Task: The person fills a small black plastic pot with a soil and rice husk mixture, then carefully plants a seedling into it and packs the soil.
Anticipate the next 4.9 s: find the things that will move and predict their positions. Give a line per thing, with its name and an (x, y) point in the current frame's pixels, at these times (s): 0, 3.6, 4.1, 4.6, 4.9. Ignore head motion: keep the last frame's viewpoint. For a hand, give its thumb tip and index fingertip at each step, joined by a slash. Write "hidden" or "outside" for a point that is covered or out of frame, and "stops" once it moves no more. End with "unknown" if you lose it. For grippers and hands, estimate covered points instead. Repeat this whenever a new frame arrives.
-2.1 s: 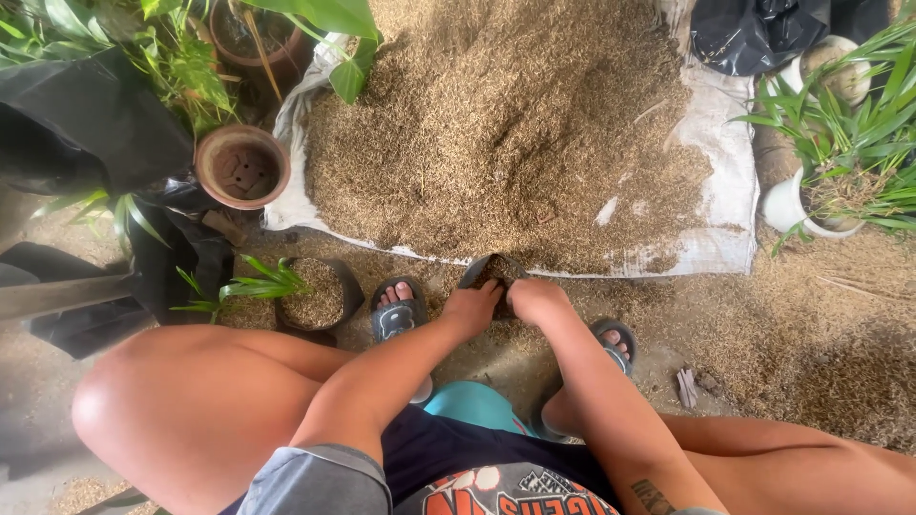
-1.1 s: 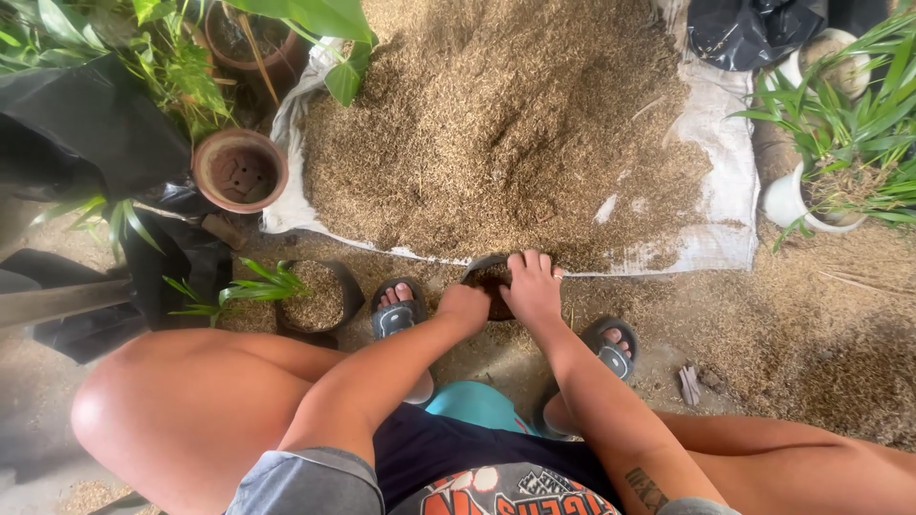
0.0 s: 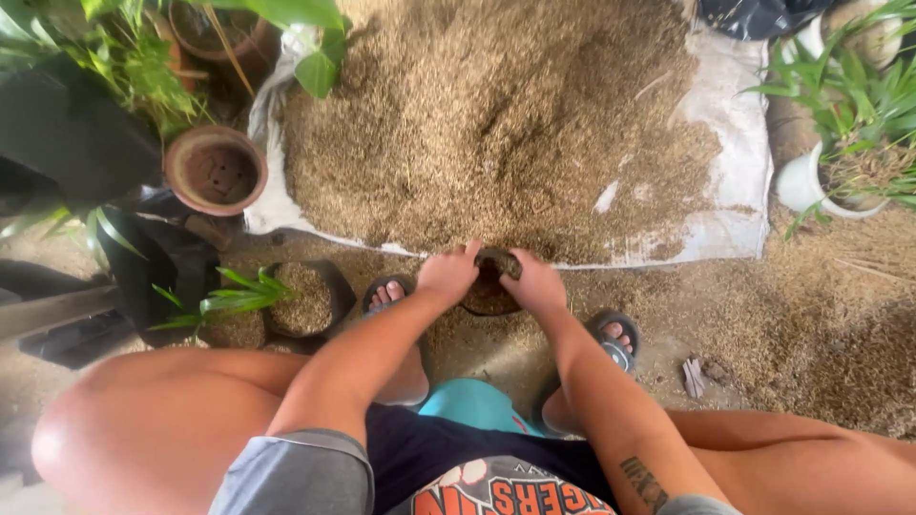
small black plastic pot: (491, 282) (511, 286) stops
right hand: (498, 279)/(507, 257) (845, 200)/(842, 204) outside outside outside

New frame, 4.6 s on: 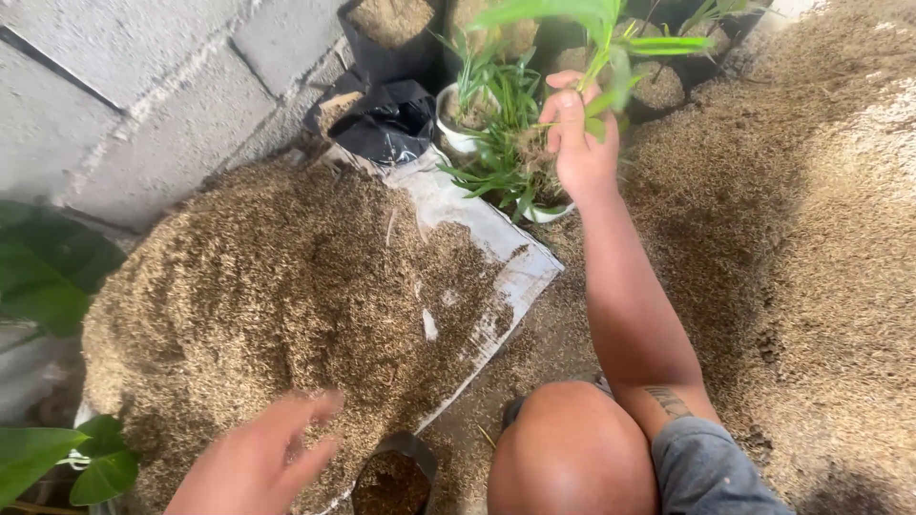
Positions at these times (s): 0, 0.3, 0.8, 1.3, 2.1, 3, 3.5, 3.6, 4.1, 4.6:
small bunch of green seedlings: (594, 57) (520, 99) (306, 182) (352, 428) (361, 433) (361, 363) (241, 426) (247, 422) (259, 413) (266, 430)
single thin green seedling: hidden hidden (668, 118) (588, 149) (552, 138) hidden hidden hidden hidden hidden
left hand: (341, 447)/(346, 402) (540, 156)/(497, 105) (363, 204)/(399, 224) (391, 449)/(414, 450) (403, 455)/(424, 458) (386, 409)/(406, 387) (277, 472)/(280, 457) (279, 469)/(279, 456) (260, 455)/(273, 441) (308, 466)/(313, 450)
right hand: (571, 92)/(549, 93) (515, 137)/(504, 131) (672, 93)/(633, 89) (569, 165)/(569, 159) (544, 159)/(543, 157) (571, 230)/(553, 214) (295, 481)/(292, 466) (290, 479)/(290, 459) (309, 460)/(305, 452) (312, 486)/(312, 470)

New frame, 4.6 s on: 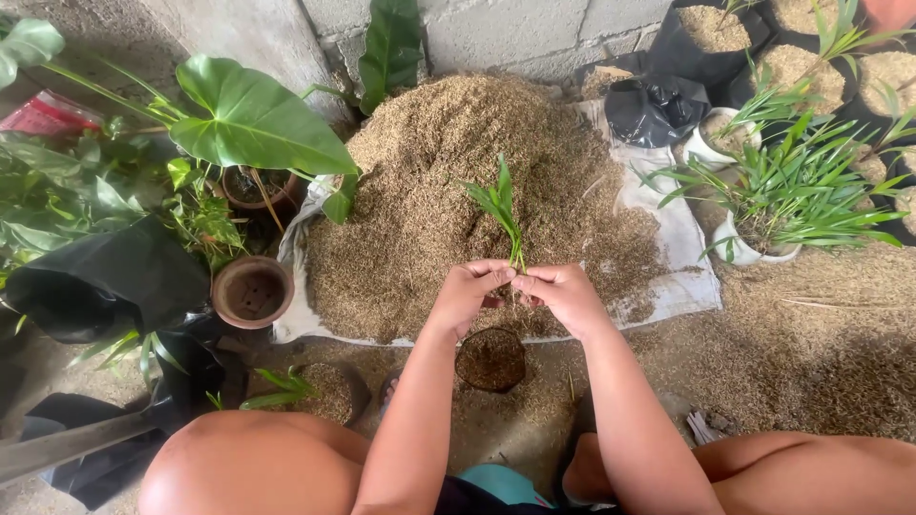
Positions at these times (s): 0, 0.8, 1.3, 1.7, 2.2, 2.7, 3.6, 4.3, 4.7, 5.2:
small bunch of green seedlings: (508, 229) (525, 246) (520, 239) (500, 246) (493, 252) (546, 246) (541, 285) (550, 267) (540, 270) (534, 279)
left hand: (518, 271)/(517, 268) (519, 277)/(515, 271) (519, 277)/(512, 267) (507, 280)/(499, 277) (512, 289)/(499, 286) (461, 328)/(432, 329) (482, 349)/(485, 339) (501, 352)/(497, 348) (500, 355)/(496, 352) (509, 363)/(495, 366)
right hand: (518, 283)/(514, 277) (524, 282)/(523, 277) (521, 288)/(519, 283) (512, 291)/(513, 287) (508, 294)/(514, 293) (533, 287)/(536, 284) (520, 314)/(521, 310) (526, 294)/(523, 289) (524, 302)/(519, 295) (517, 310)/(515, 302)

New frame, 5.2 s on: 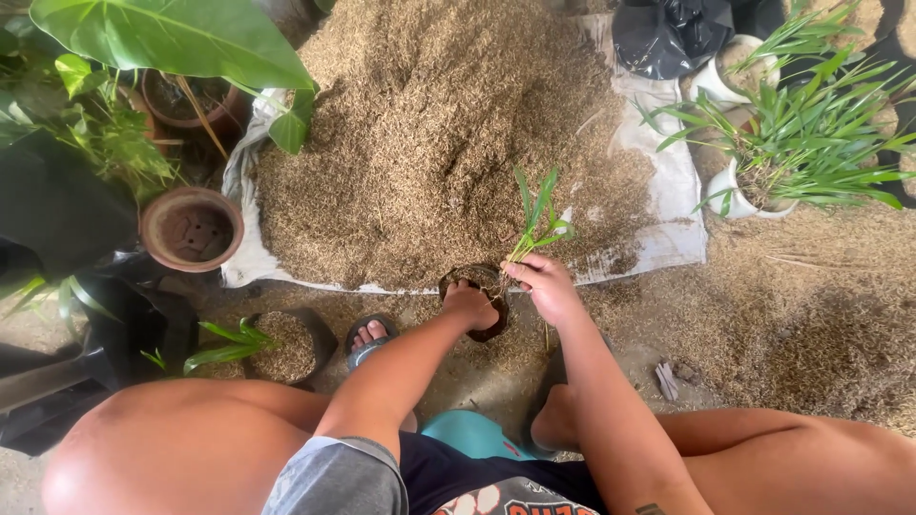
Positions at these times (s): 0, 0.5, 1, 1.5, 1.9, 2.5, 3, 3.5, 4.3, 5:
small black plastic pot: (475, 296) (475, 297) (476, 301) (476, 298) (476, 297) (479, 299) (471, 301) (487, 302) (493, 314) (499, 315)
small bunch of green seedlings: (531, 232) (534, 228) (529, 233) (517, 235) (514, 233) (527, 236) (493, 264) (483, 299) (481, 290) (481, 291)
left hand: (492, 314)/(476, 315) (487, 314)/(481, 296) (477, 326)/(486, 303) (479, 308)/(473, 308) (488, 304)/(477, 308) (501, 322)/(485, 311) (488, 338)/(478, 326) (479, 331)/(471, 313) (485, 300)/(472, 299) (484, 306)/(469, 313)
right hand: (510, 266)/(508, 256) (514, 260)/(513, 251) (509, 266)/(511, 259) (495, 269)/(494, 262) (495, 266)/(494, 259) (499, 268)/(500, 261) (471, 289)/(483, 281) (497, 309)/(490, 301) (507, 297)/(512, 291) (490, 355)/(478, 340)

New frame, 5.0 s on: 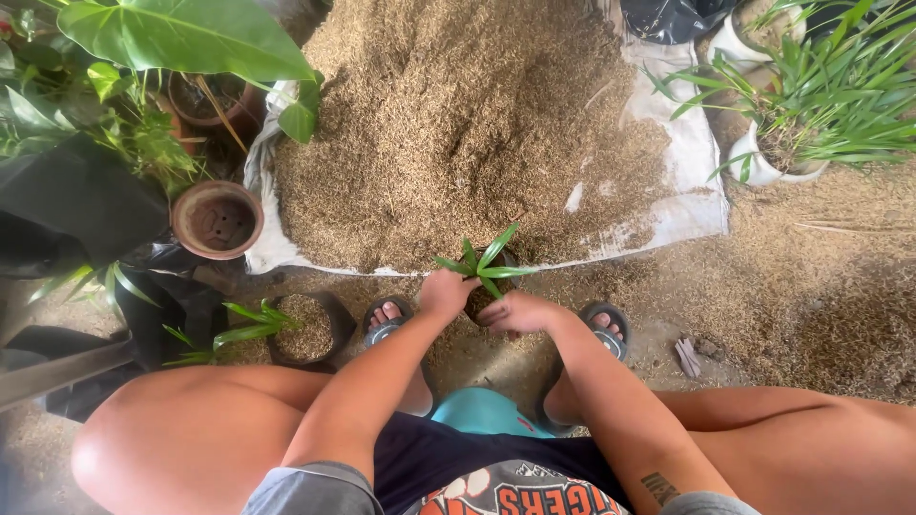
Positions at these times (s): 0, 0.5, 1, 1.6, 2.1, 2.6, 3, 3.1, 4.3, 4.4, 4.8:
small bunch of green seedlings: (481, 269) (485, 275) (489, 284) (493, 288) (493, 283) (491, 280) (492, 274) stops
left hand: (484, 283)/(470, 291) (487, 280)/(476, 292) (484, 285)/(479, 291) (489, 288)/(485, 295) (487, 286)/(484, 291) (477, 282)/(482, 287) (455, 289)/(456, 281) (456, 289)/(457, 271) (474, 311)/(453, 302) (473, 301)/(460, 292) (464, 286)/(453, 272)
right hand: (489, 330)/(479, 316) (512, 316)/(485, 310) (520, 308)/(514, 307) (506, 274)/(497, 269) (481, 292)/(482, 282) (473, 296)/(483, 287) (479, 283)/(486, 280) (477, 283)/(484, 280) (469, 280)/(476, 277) stops

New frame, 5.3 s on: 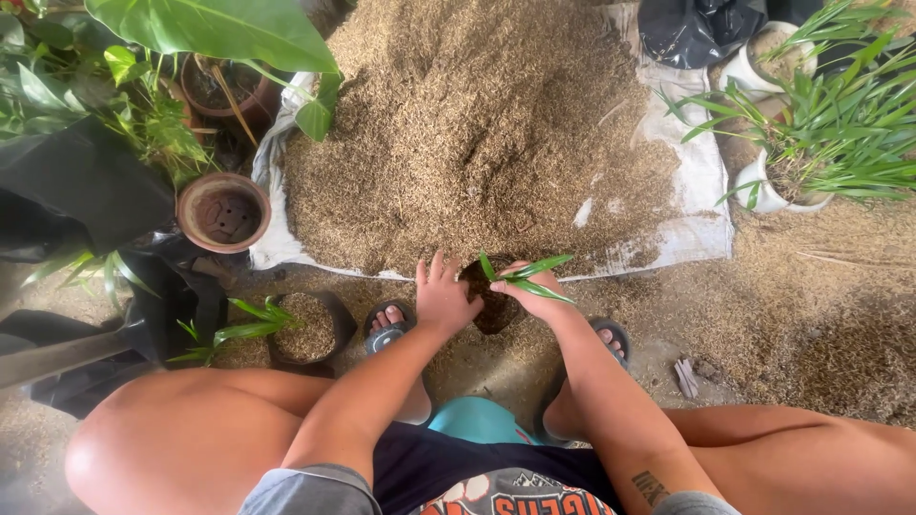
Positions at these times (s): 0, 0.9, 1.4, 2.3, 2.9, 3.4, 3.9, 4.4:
small bunch of green seedlings: (508, 278) (493, 288) (500, 313) (501, 297) (497, 314) (502, 293) stops
left hand: (480, 301)/(464, 298) (472, 300)/(469, 278) (491, 301)/(493, 292) (475, 291)/(482, 272) (488, 300)/(487, 285) (488, 292)/(490, 280) (483, 284)/(489, 280) (484, 293)/(486, 289)
right hand: (493, 291)/(498, 288) (507, 305)/(501, 285) (500, 300)/(497, 295) (508, 293)/(505, 266) (504, 306)/(494, 282) (502, 295)/(501, 284) stops

